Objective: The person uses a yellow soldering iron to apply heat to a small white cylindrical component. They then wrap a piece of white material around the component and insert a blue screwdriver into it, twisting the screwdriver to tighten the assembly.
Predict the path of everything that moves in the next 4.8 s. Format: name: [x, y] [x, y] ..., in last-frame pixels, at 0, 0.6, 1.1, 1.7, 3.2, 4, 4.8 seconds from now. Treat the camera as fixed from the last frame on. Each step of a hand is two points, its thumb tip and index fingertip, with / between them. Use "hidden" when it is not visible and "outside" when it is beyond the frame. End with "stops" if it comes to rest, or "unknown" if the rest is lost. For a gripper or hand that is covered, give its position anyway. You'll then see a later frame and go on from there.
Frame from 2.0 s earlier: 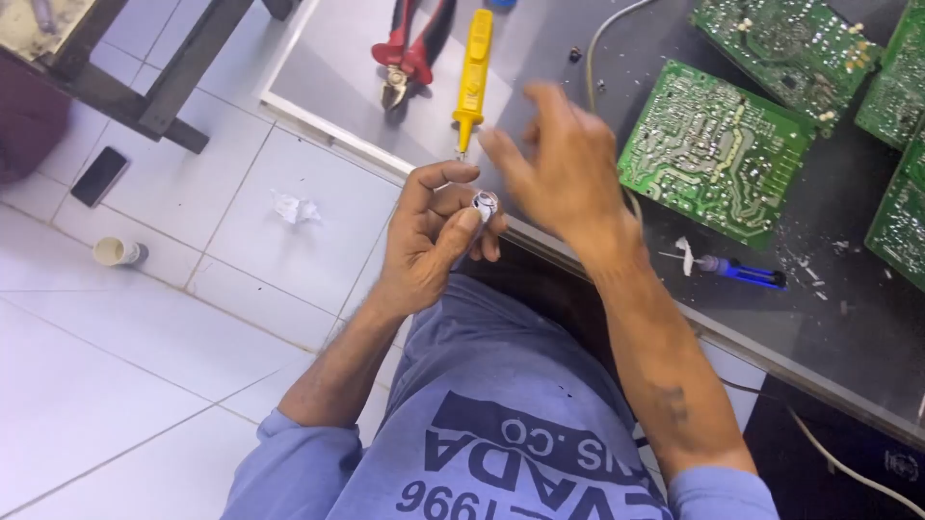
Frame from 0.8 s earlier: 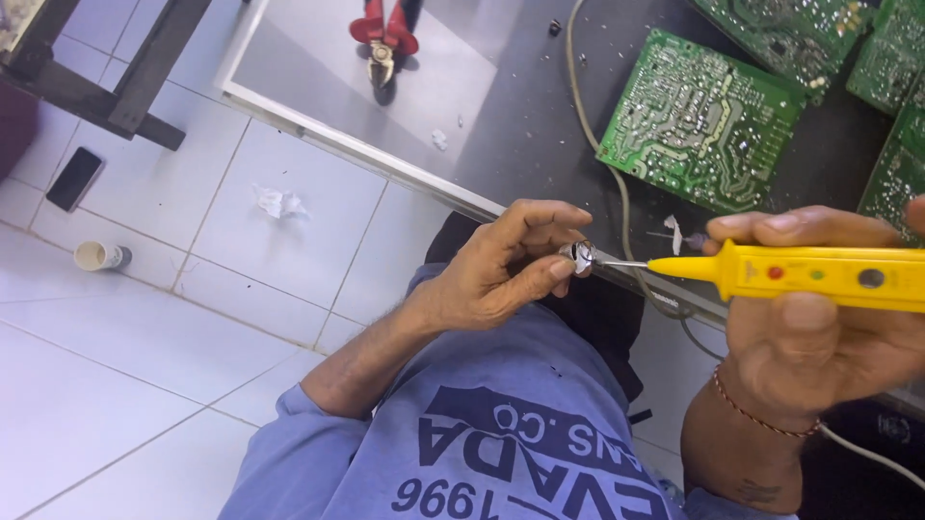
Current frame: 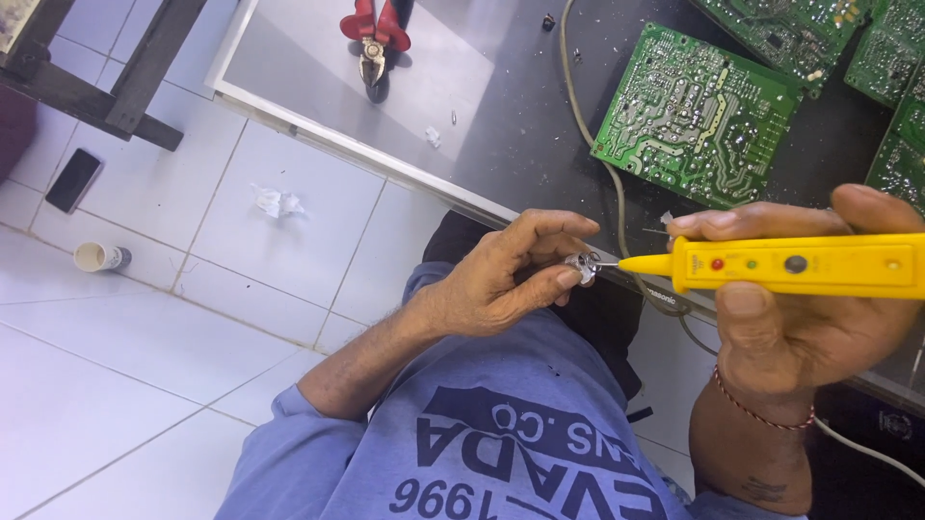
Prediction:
yellow pen-shaped probe tool: [788, 266] [777, 250] [814, 332] [784, 352] [636, 331] [749, 309] [554, 210]
dark blue cylindrical tube with white end: [582, 269] [584, 276] [583, 273] [582, 273] [584, 310] [552, 291] [478, 183]
metal coil spring: hidden hidden hidden hidden hidden [609, 295] [576, 155]
left hand: [570, 278]/[592, 228] [571, 288]/[595, 242] [568, 285]/[589, 240] [567, 286]/[587, 242] [569, 308]/[609, 247] [537, 286]/[577, 232] [465, 187]/[468, 134]
right hand: [738, 278]/[841, 203] [731, 276]/[808, 185] [766, 350]/[889, 283] [733, 348]/[834, 328] [631, 321]/[597, 290] [676, 303]/[686, 276] [564, 224]/[569, 195]

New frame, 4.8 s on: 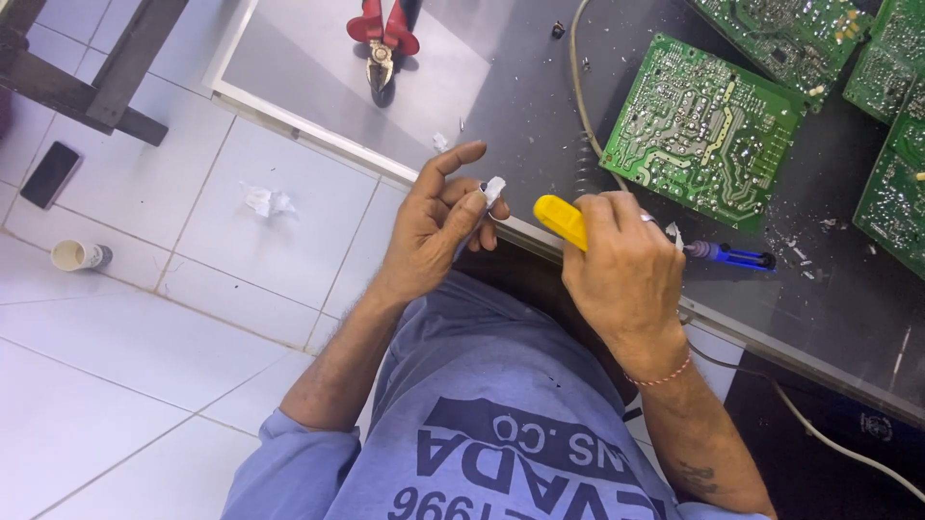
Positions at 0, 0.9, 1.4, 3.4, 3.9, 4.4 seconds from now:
yellow pen-shaped probe tool: [567, 222] [787, 373] [772, 373] hidden [640, 229] outside
dark blue cylindrical tube with white end: [490, 194] [584, 257] [585, 262] [499, 233] [347, 197] [414, 212]
left hand: [478, 198]/[480, 144] [569, 265]/[582, 206] [569, 272]/[588, 216] [486, 233]/[502, 220] [319, 167]/[330, 150] [398, 189]/[402, 174]
right hand: [574, 236]/[581, 207] [801, 433]/[765, 338] [764, 425]/[740, 337] outside/[903, 370] [642, 216]/[638, 196] outside/[919, 314]

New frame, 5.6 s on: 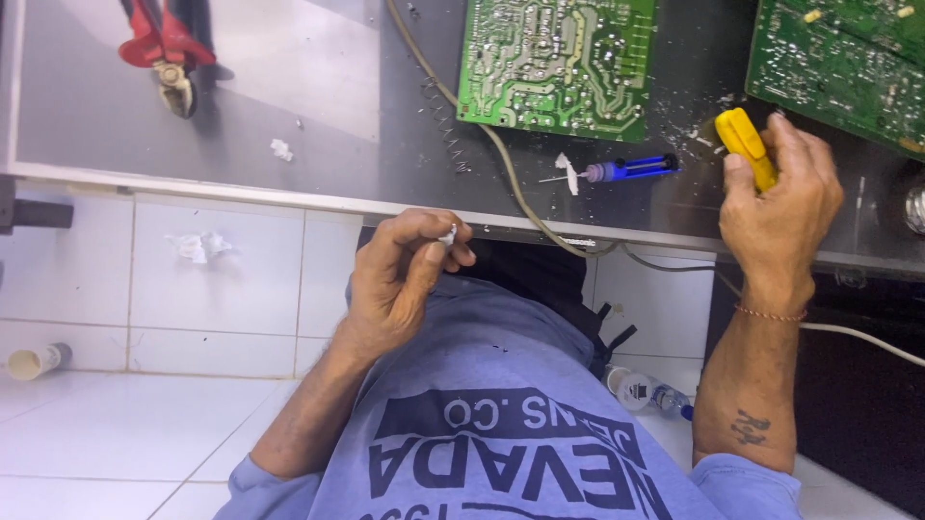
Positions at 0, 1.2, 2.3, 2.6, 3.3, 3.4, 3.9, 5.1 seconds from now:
yellow pen-shaped probe tool: [747, 149] [750, 176] stops
dark blue cylindrical tube with white end: [448, 235] [493, 248] [510, 288] [512, 292] [517, 303] [512, 297] [471, 253] [467, 231]
white paper strip: [568, 173] [583, 215] [547, 267] [536, 272] [556, 264] [565, 261] [539, 235] [549, 215]
left hand: [433, 246]/[444, 229] [483, 265]/[493, 229] [500, 304]/[518, 251] [500, 306]/[514, 256] [503, 310]/[535, 285] [497, 304]/[524, 276] [462, 256]/[476, 198] [472, 251]/[497, 187]
right hand: [737, 157]/[775, 116] [605, 218]/[615, 217] [573, 259]/[570, 259] [564, 263]/[559, 265] [579, 264]/[584, 258] [587, 257]/[595, 256] [561, 239]/[565, 240] [575, 223]/[579, 225]

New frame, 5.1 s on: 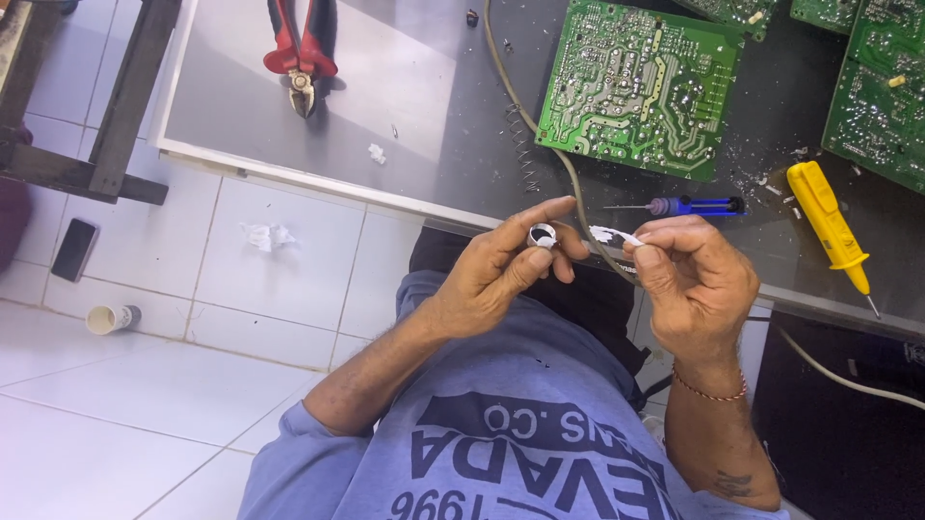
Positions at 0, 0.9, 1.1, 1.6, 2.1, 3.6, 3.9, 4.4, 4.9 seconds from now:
dark blue cylindrical tube with white end: [541, 237] [558, 260] [561, 260] [566, 258] hidden [537, 247] stops
white paper strip: [614, 235] [561, 297] [554, 273] [598, 251] [639, 237] [586, 255] stops
left hand: [544, 255]/[572, 201] [562, 281]/[578, 218] [571, 282]/[571, 213] [577, 280]/[572, 212] [559, 277]/[561, 261] [580, 259]/[554, 239] [579, 261]/[555, 241] [581, 258]/[562, 237] [583, 269]/[565, 235]
right hand: [641, 244]/[644, 246] [596, 299]/[598, 294] [591, 276]/[589, 275] [626, 260]/[621, 255] [665, 252]/[665, 247] [614, 264]/[605, 270] [616, 271]/[604, 273] [598, 264]/[602, 266] [598, 258]/[606, 260]

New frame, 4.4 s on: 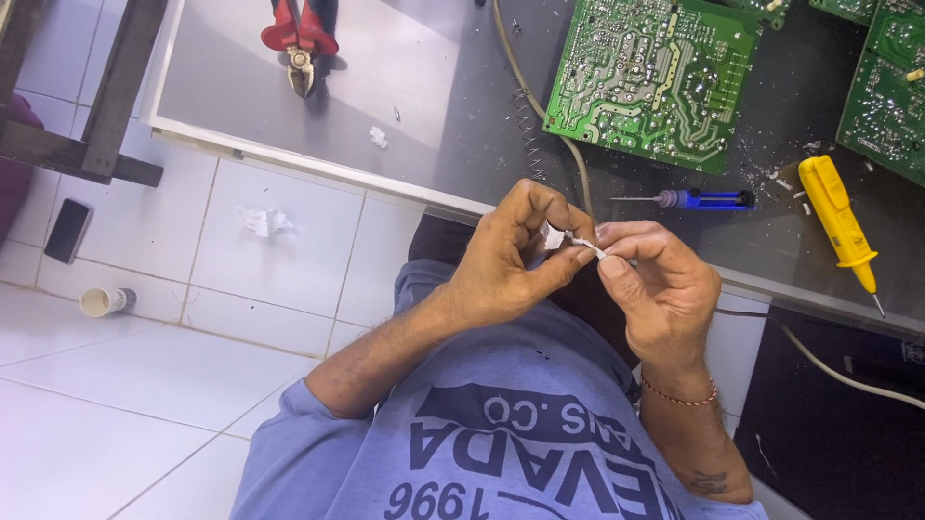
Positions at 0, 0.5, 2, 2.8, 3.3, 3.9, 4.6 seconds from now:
dark blue cylindrical tube with white end: [551, 237] [548, 236] [552, 242] [548, 239] [545, 239] [480, 152] [545, 222]
white paper strip: [590, 247] [595, 248] [590, 248] [593, 262] [593, 254] [607, 255] [659, 248]
left hand: [588, 250]/[569, 227] [589, 261]/[572, 225] [586, 254]/[574, 235] [590, 258]/[574, 228] [589, 255]/[569, 232] [527, 160]/[500, 141] [549, 237]/[545, 222]
right hand: [605, 257]/[608, 258] [604, 250]/[612, 252] [604, 265]/[635, 231] [607, 262]/[631, 235] [597, 264]/[627, 231] [607, 258]/[643, 225] [655, 257]/[694, 218]

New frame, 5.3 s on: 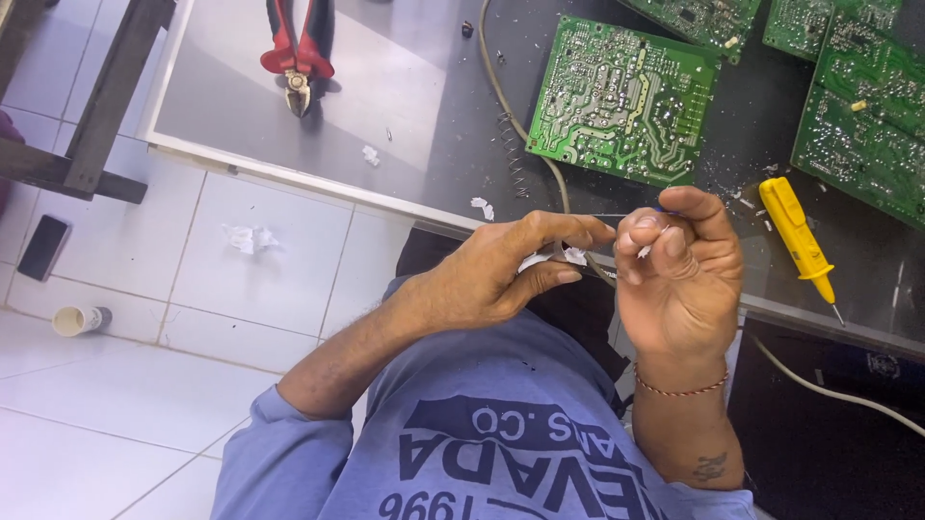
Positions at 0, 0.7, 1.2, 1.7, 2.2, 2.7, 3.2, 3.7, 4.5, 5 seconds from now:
dark blue cylindrical tube with white end: [561, 256] [555, 242] [536, 239] [536, 244] [531, 241] [526, 240] [521, 241] [529, 242] [532, 248] [524, 241]
white paper strip: [645, 251] [621, 248] [598, 245] [589, 247] [589, 242] [591, 236] [595, 244] [592, 242] [585, 255] [584, 253]
left hand: [571, 272]/[592, 229] [609, 279]/[577, 179] [587, 253]/[563, 181] [583, 252]/[566, 190] [581, 242]/[564, 180] [579, 238]/[565, 178] [578, 240]/[569, 171] [587, 247]/[575, 174] [588, 273]/[577, 184] [583, 256]/[569, 181]
right hand: [667, 241]/[670, 203] [639, 244]/[647, 197] [632, 246]/[644, 198] [604, 247]/[648, 206] [587, 245]/[639, 198] [592, 250]/[641, 212] [593, 257]/[631, 214] [590, 252]/[635, 211] [590, 260]/[630, 212] [589, 263]/[627, 212]

